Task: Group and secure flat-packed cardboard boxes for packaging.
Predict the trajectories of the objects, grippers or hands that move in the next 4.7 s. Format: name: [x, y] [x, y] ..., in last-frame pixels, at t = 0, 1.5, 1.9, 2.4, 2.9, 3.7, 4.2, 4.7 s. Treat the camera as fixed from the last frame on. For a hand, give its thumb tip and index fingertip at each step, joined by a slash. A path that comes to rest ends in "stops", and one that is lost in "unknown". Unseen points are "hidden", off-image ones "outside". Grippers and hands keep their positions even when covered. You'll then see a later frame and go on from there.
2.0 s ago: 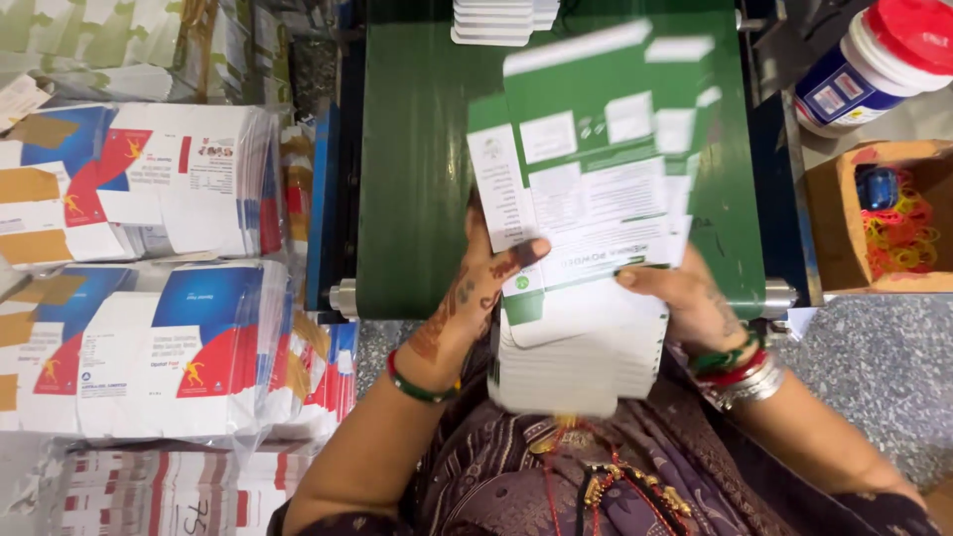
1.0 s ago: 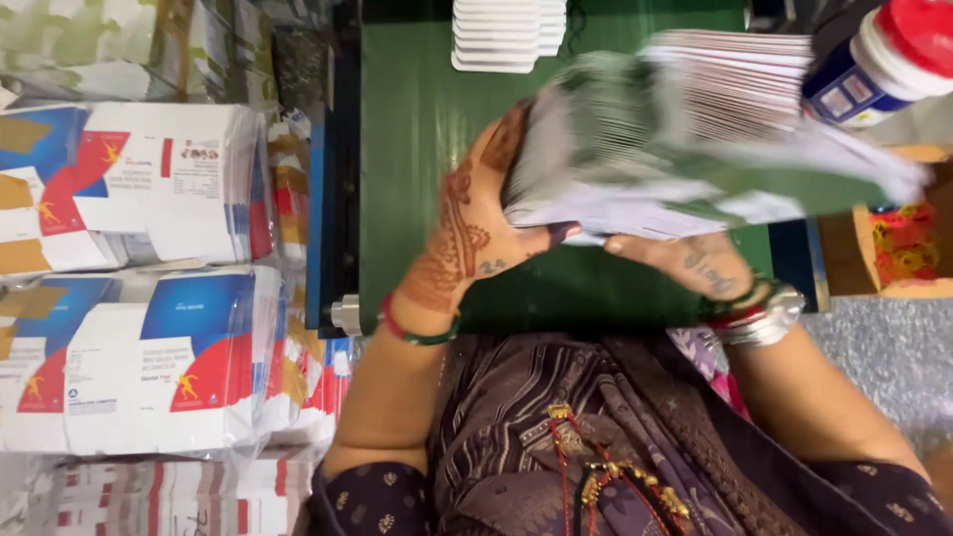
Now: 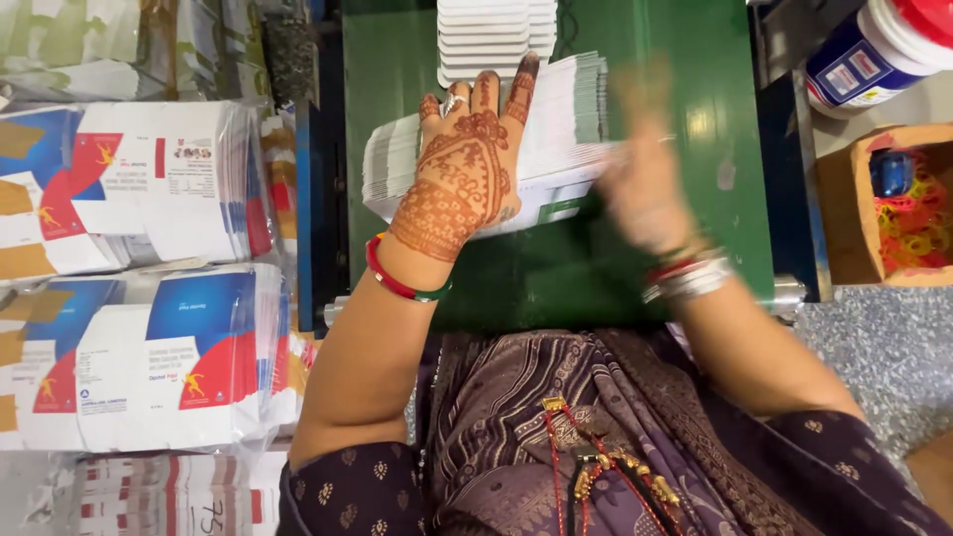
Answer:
stack of green and white flat cartons: [499, 156] [533, 158] [515, 170] [508, 182] [554, 198] [574, 206] [574, 190] [580, 196]
yellow rubber band: hidden [606, 88] [513, 94] hidden hidden hidden hidden hidden
left hand: [505, 195]/[525, 54] [466, 207]/[464, 208] [403, 184]/[406, 109] [425, 220]/[420, 170] [555, 251]/[534, 131] [558, 257]/[544, 150] [565, 240]/[541, 132] [576, 235]/[555, 130]
right hand: [622, 152]/[662, 66] [559, 195]/[549, 80] [563, 208]/[542, 101] [557, 233]/[534, 117] [592, 252]/[575, 125] [693, 191]/[693, 175] [673, 180]/[680, 177] [688, 172]/[693, 168]

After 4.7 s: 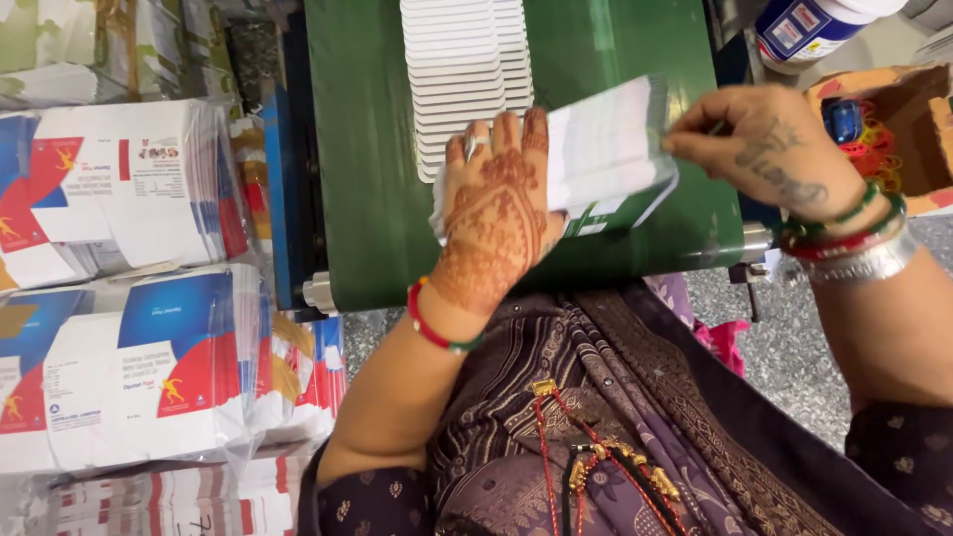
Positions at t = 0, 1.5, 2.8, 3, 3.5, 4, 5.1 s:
stack of green and white flat cartons: [563, 171] [597, 154] [608, 212] [590, 195] [904, 206] outside outside
stack of green and white flat cartons: [468, 82] [468, 82] [468, 82] [468, 82] [468, 82] [468, 82] [466, 120]
blue and white tub with red lid: [822, 24] [822, 24] [822, 24] [822, 24] [822, 24] [822, 24] [838, 67]
left hand: [561, 211]/[531, 103] [567, 235]/[549, 136] [497, 296]/[443, 193] [506, 276]/[462, 200] [593, 174]/[502, 1] [385, 328]/[383, 304] [451, 174]/[406, 152]
right hand: [670, 138]/[675, 134] [752, 175]/[743, 182] [687, 296]/[691, 130] [626, 236]/[640, 91] [797, 264]/[752, 201] outside [906, 31]/outside

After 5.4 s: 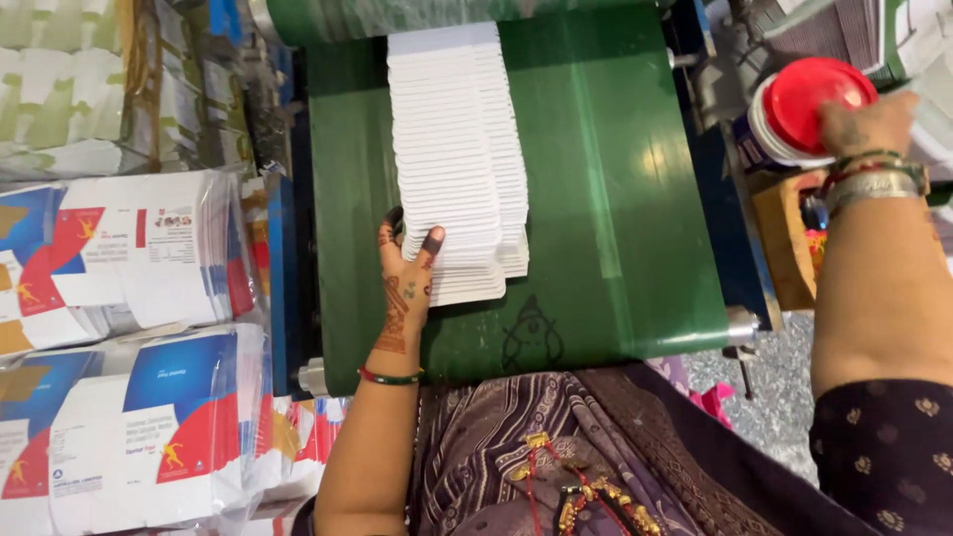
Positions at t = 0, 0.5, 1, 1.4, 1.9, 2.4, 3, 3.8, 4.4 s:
stack of green and white flat cartons: [462, 186] [473, 201] [454, 231] [428, 251] [427, 246] [490, 200] [495, 261] [517, 372] [566, 176]
blue and white tub with red lid: [804, 116] [947, 186] [723, 432] hidden hidden hidden hidden hidden hidden
thin stack of maroon and white flat cartons: hidden hidden hidden hidden hidden hidden [489, 130] [525, 270] [605, 237]
left hand: [440, 229]/[403, 208] [433, 237]/[401, 214] [402, 245]/[391, 226] [389, 257]/[384, 240] [403, 259]/[408, 238] [427, 80]/[451, 87] [462, 182]/[462, 179] [496, 308]/[471, 254] [514, 272]/[453, 171]
right hand: [837, 103]/[911, 101] [897, 234]/[889, 218] [739, 453]/[737, 441] [830, 366]/[818, 353] [563, 266]/[540, 246] [547, 68]/[499, 98] [554, 146]/[515, 150] [565, 316]/[536, 281] [601, 242]/[602, 198]

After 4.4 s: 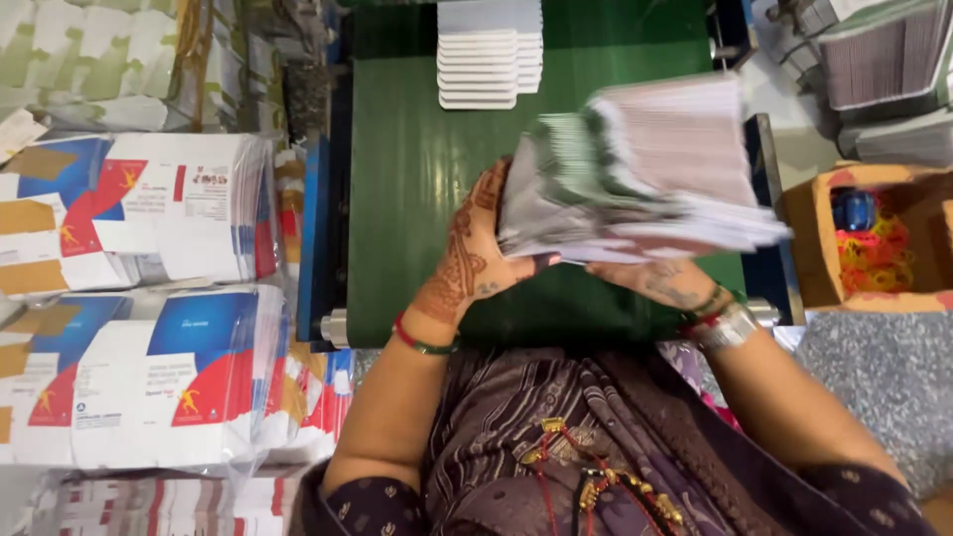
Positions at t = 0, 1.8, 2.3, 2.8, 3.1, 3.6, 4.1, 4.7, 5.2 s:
stack of green and white flat cartons: [633, 167] [540, 179] [691, 175] [780, 173] hidden hidden hidden hidden hidden
thin stack of maroon and white flat cartons: [648, 238] [560, 283] [559, 290] [559, 303] [539, 238] [506, 231] [492, 252] [508, 260] [678, 199]
left hand: [558, 263]/[508, 160] [557, 291]/[571, 236] [558, 293]/[567, 250] [550, 317]/[563, 285] [531, 249]/[540, 214] [503, 244]/[502, 203] [485, 267]/[489, 224] [513, 267]/[528, 237] [414, 257]/[405, 247]
right hand: [639, 245]/[643, 202] [598, 212]/[561, 121] unknown

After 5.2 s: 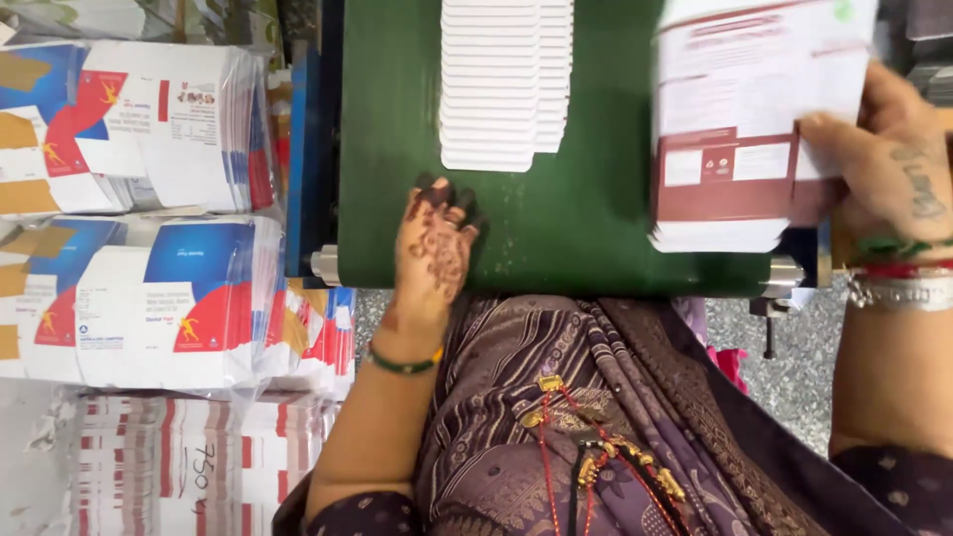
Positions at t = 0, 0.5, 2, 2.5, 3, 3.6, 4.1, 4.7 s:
thin stack of maroon and white flat cartons: [756, 122] [654, 213] [526, 191] [532, 202] [530, 205] [532, 208] [534, 215] [545, 224]
thick stack of maroon and white flat cartons: [503, 86] [503, 86] [518, 36] [541, 62] [535, 53] [524, 36] [535, 2] outside
left hand: [436, 184]/[425, 172] [431, 113]/[443, 115] [473, 100]/[458, 72] [483, 113]/[464, 86] [482, 118]/[463, 91] [484, 122]/[465, 94] [482, 127]/[463, 98] [491, 136]/[473, 88]
right hand: [791, 128]/[805, 73] [696, 213]/[711, 157] [600, 86]/[598, 64] [604, 101]/[606, 78] [603, 108]/[605, 83] [604, 112]/[605, 84] [605, 115]/[605, 86] [631, 78]/[595, 70]

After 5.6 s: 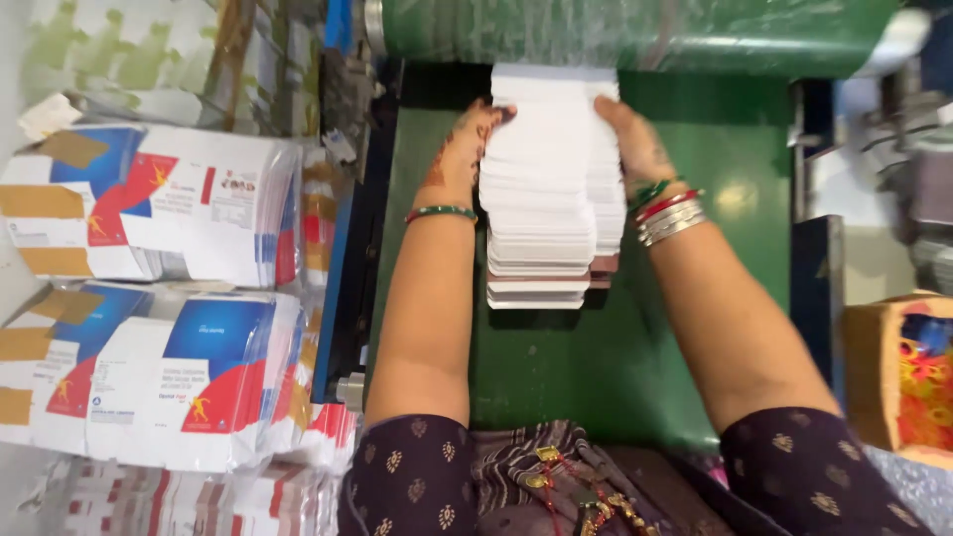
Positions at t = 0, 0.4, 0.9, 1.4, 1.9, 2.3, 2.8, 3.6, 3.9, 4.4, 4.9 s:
thin stack of maroon and white flat cartons: [545, 289] [591, 473] hidden hidden hidden hidden hidden hidden hidden hidden hidden
thick stack of maroon and white flat cartons: [551, 194] [595, 305] [620, 338] [660, 297] [596, 284] [575, 275] [567, 304] [709, 352] [698, 352] [610, 378] [601, 298]
small bunch of maroon and white flat cartons: hidden [570, 177] [570, 177] [570, 177] [570, 177] [570, 177] [570, 177] [553, 168] [538, 179] [508, 311] [629, 236]
left hand: [506, 115]/[511, 109] [549, 286]/[518, 235] [592, 335]/[577, 270] [604, 368]/[558, 230] [586, 311]/[650, 219] [574, 315]/[620, 195] [513, 305]/[516, 232] [507, 138]/[519, 151] [494, 159]/[493, 169] [388, 319]/[394, 285] [581, 276]/[586, 192]
right hand: [601, 104]/[578, 109] [667, 250]/[620, 244] [683, 349]/[641, 324] [642, 360]/[635, 317] [744, 338]/[765, 283] [663, 303]/[710, 207] [571, 347]/[569, 221] [724, 391]/[754, 294] [713, 398]/[741, 293] [627, 412]/[598, 311] [602, 326]/[598, 211]

